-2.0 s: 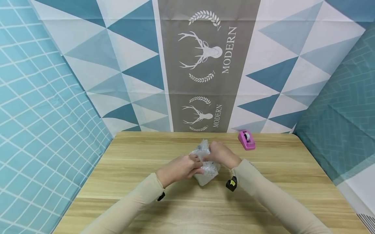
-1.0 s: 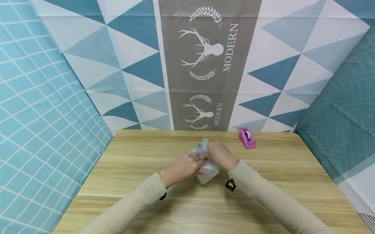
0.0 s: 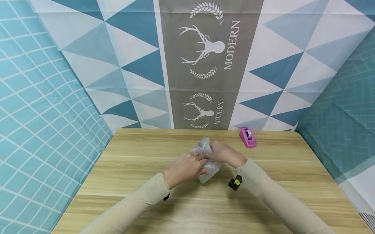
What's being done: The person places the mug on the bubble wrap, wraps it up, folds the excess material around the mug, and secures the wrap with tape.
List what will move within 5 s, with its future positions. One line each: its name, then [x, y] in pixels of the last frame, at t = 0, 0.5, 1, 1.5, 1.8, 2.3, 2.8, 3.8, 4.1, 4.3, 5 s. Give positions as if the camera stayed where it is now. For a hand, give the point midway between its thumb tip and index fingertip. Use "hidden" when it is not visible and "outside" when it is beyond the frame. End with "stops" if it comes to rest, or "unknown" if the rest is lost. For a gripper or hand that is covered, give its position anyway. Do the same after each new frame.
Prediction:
right hand: [204, 156] [208, 157] [208, 157] [208, 158] [208, 161] [208, 161] [210, 160] [219, 157] [225, 154] [229, 154] [250, 145]

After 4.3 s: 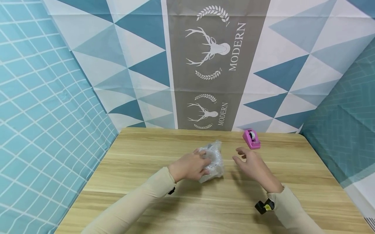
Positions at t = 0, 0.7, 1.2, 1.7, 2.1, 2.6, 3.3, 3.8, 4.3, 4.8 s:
right hand: [233, 154] [253, 146] [259, 143] [257, 139] [255, 139] [252, 138] [250, 141] [252, 145] [253, 144] [254, 141]

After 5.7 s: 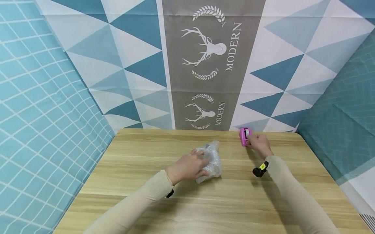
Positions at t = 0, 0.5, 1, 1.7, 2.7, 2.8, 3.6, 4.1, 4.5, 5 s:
strip of clear tape: hidden hidden hidden hidden hidden [238, 150] [218, 171] [215, 169] [214, 167] hidden
right hand: [246, 139] [249, 140] [248, 142] [246, 146] [241, 150] [236, 153] [218, 173] [216, 173] [215, 172] [212, 171]

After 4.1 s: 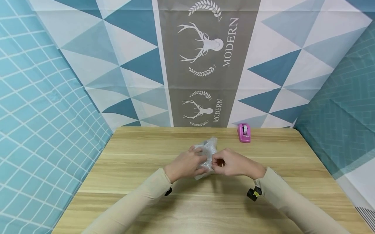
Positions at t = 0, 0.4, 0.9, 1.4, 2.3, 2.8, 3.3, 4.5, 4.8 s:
right hand: [214, 170] [213, 169] [210, 168] [209, 166] [216, 162] [215, 160] [216, 158] [211, 154] [210, 156]

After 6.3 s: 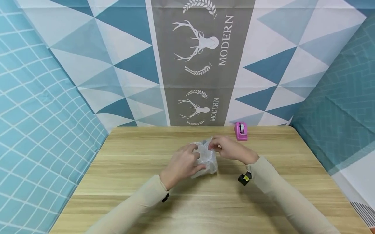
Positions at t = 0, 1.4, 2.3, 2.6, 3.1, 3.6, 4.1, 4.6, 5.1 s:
left hand: [198, 165] [195, 162] [198, 160] [198, 163] [200, 162] [204, 157] [202, 159] [203, 160] [202, 162]
right hand: [209, 152] [214, 146] [204, 154] [206, 154] [210, 154] [208, 156] [207, 154] [207, 160] [207, 163]

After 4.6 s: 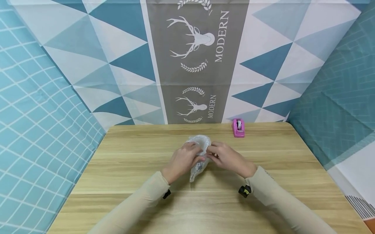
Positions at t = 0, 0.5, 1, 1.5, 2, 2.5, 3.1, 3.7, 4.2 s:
right hand: [204, 158] [204, 160] [204, 160] [205, 160] [205, 160] [215, 158] [230, 149] [238, 136] [238, 132]

